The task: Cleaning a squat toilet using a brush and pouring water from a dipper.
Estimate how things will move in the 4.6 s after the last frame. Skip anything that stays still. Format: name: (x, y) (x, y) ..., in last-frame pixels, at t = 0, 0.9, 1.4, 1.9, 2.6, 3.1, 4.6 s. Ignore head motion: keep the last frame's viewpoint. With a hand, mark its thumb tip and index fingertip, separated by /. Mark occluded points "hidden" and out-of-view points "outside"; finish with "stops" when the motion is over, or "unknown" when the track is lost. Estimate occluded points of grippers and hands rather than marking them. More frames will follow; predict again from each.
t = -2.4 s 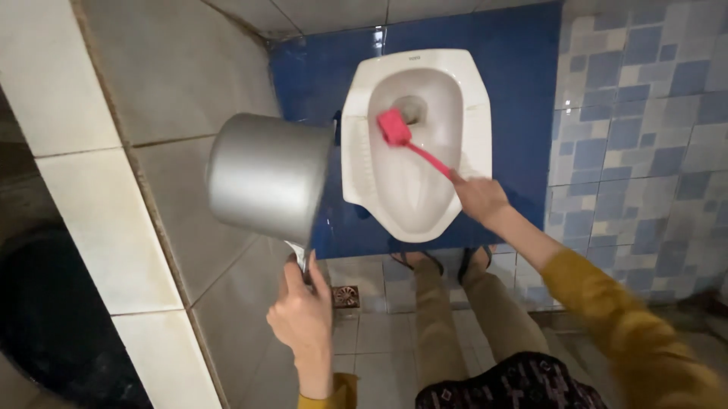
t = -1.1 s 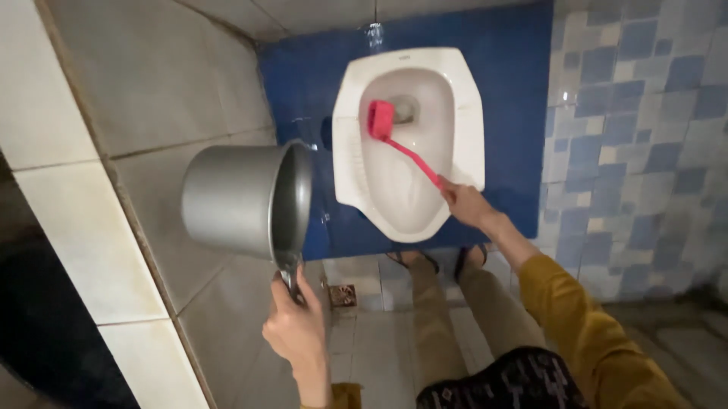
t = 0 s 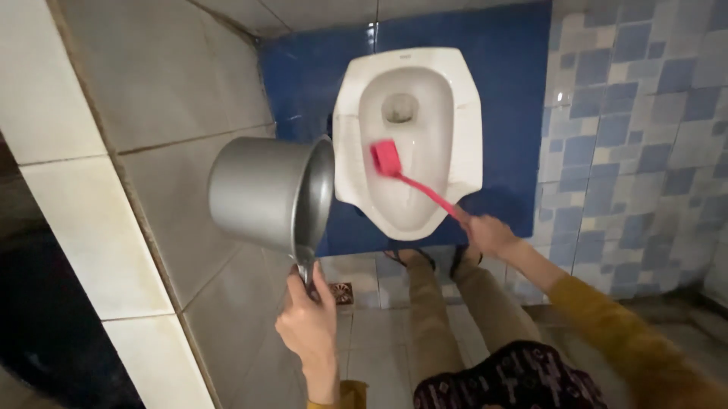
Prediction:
gray plastic water dipper: (272, 198) (283, 207) (283, 210) (291, 212) (295, 217) (301, 224) (300, 230)
pink long-handled toilet brush: (414, 183) (439, 136) (437, 129) (419, 131) (419, 121) (418, 121) (435, 112)
left hand: (311, 267)/(296, 269) (317, 276)/(307, 283) (316, 277)/(307, 291) (323, 282)/(313, 291) (325, 285)/(314, 294) (327, 292)/(309, 288) (330, 295)/(316, 299)
right hand: (467, 224)/(464, 219) (480, 180)/(484, 173) (463, 183)/(473, 172) (439, 175)/(442, 173) (438, 161)/(437, 148) (441, 164)/(441, 149) (467, 159)/(471, 156)

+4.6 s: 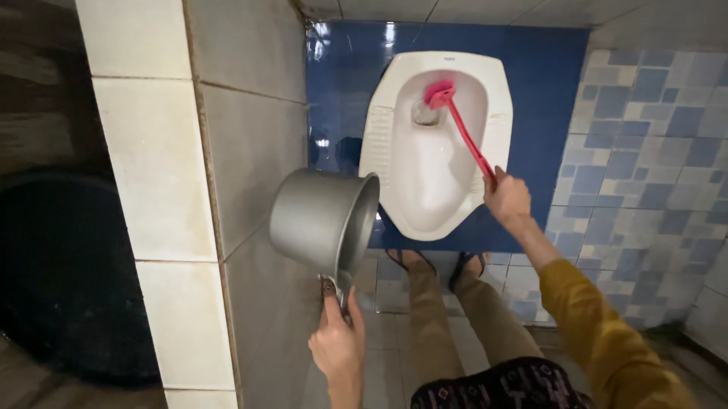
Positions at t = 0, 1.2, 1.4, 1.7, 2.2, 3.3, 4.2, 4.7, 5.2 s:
pink long-handled toilet brush: (463, 130) (454, 132) (434, 144) (454, 138) (445, 146) (456, 163) (426, 111) (442, 119) (447, 122)
right hand: (488, 179)/(491, 177) (472, 159)/(462, 159) (446, 170)/(440, 174) (457, 173)/(456, 164) (460, 168)/(454, 168) (488, 211)/(485, 200) (462, 111)/(463, 118) (457, 106)/(458, 103) (447, 104)/(452, 105)

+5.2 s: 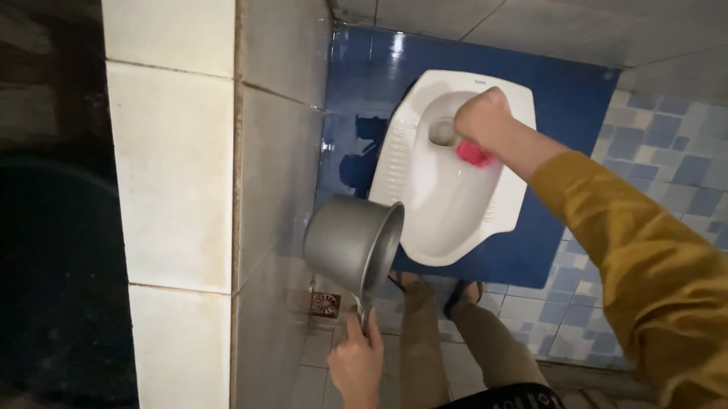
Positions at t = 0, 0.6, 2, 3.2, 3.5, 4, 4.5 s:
gray plastic water dipper: (353, 245) (352, 250) (360, 250) (348, 264) (348, 266) (345, 263) (343, 262)
pink long-handled toilet brush: (475, 150) (473, 147) (468, 145) (449, 137) (439, 132) (462, 143) (462, 141)
left hand: (368, 316)/(354, 323) (367, 319)/(354, 323) (372, 320)/(357, 316) (365, 336)/(351, 336) (365, 335)/(352, 337) (362, 330)/(346, 329) (360, 330)/(348, 334)
right hand: (478, 133)/(482, 134) (497, 131)/(500, 135) (513, 167)/(517, 171) (464, 147)/(464, 136) (428, 120)/(432, 133) (445, 96)/(448, 119) (431, 93)/(438, 111)

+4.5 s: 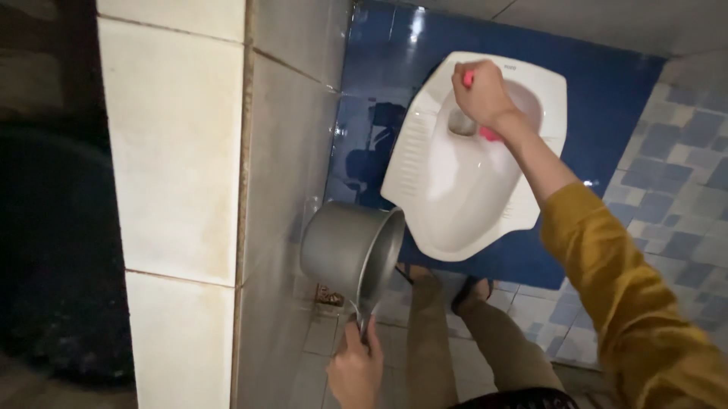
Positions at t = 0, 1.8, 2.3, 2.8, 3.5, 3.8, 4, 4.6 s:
gray plastic water dipper: (353, 253) outside (88, 231) outside (345, 243) (401, 242) (405, 237) (382, 216)
pink long-handled toilet brush: (488, 131) hidden hidden (430, 181) (468, 209) (466, 215) (465, 216) (465, 208)
left hand: (368, 324)/(355, 328) outside (123, 253)/(138, 252) (29, 317)/(61, 331) (342, 322)/(344, 339) (391, 287)/(388, 309) (395, 275)/(394, 296) (378, 249)/(372, 261)

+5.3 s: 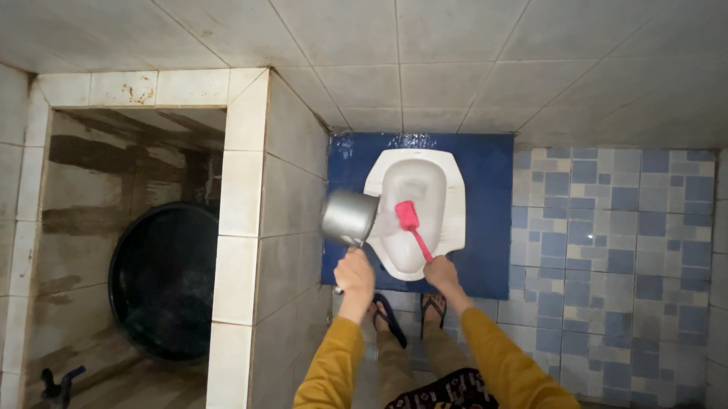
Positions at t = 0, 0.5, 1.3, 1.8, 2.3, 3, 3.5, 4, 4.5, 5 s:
gray plastic water dipper: (349, 217) (345, 200) (163, 318) (169, 291) (158, 284) (371, 252) (369, 268) (356, 267) (388, 271) (382, 288)
pink long-handled toilet brush: (416, 234) (418, 236) (400, 244) (402, 239) (422, 226) (434, 232) (432, 252) (429, 242) (437, 240) (441, 248)
left hand: (352, 258)/(355, 261) (356, 251)/(349, 254) (191, 331)/(186, 332) (183, 306)/(196, 318) (191, 324)/(198, 341) (378, 287)/(372, 298) (376, 295)/(371, 302) (372, 292)/(365, 302) (413, 285)/(410, 294) (409, 307)/(413, 305)
right hand: (429, 264)/(434, 268) (434, 266)/(439, 267) (405, 260)/(415, 258) (420, 264)/(438, 269) (452, 259)/(456, 259) (460, 264)/(459, 266) (457, 282)/(460, 284) (458, 271)/(461, 274) (476, 251)/(477, 253) (479, 271)/(484, 265)

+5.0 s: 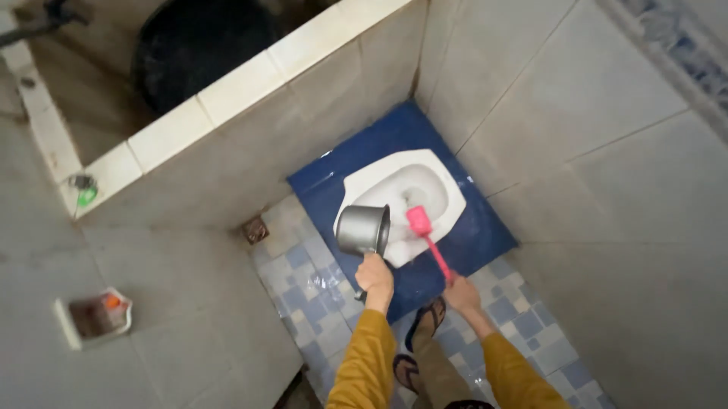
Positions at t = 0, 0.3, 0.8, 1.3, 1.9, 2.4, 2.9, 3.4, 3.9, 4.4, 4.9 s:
gray plastic water dipper: (363, 231) (337, 244) (297, 283) (284, 310) (290, 350) (295, 344) (305, 342) (313, 339) (314, 337) (332, 332) (344, 331)
pink long-handled toilet brush: (430, 242) (444, 266) (394, 310) (384, 319) (383, 335) (392, 328) (403, 324) (445, 286) (435, 300) (429, 307) (474, 266)
left hand: (372, 261)/(373, 265) (341, 279)/(342, 282) (322, 315)/(314, 324) (316, 333)/(326, 345) (321, 369)/(333, 379) (325, 365)/(335, 374) (333, 365)/(344, 375) (341, 360)/(349, 373) (345, 358)/(354, 374) (366, 349)/(368, 363) (378, 346)/(385, 363)
right hand: (447, 280)/(449, 282) (454, 313)/(459, 305) (420, 353)/(420, 338) (414, 364)/(413, 348) (410, 387)/(407, 374) (429, 374)/(424, 358) (436, 371)/(430, 358) (471, 326)/(466, 312) (470, 327)/(482, 342) (479, 338)/(485, 343) (512, 292)/(527, 309)

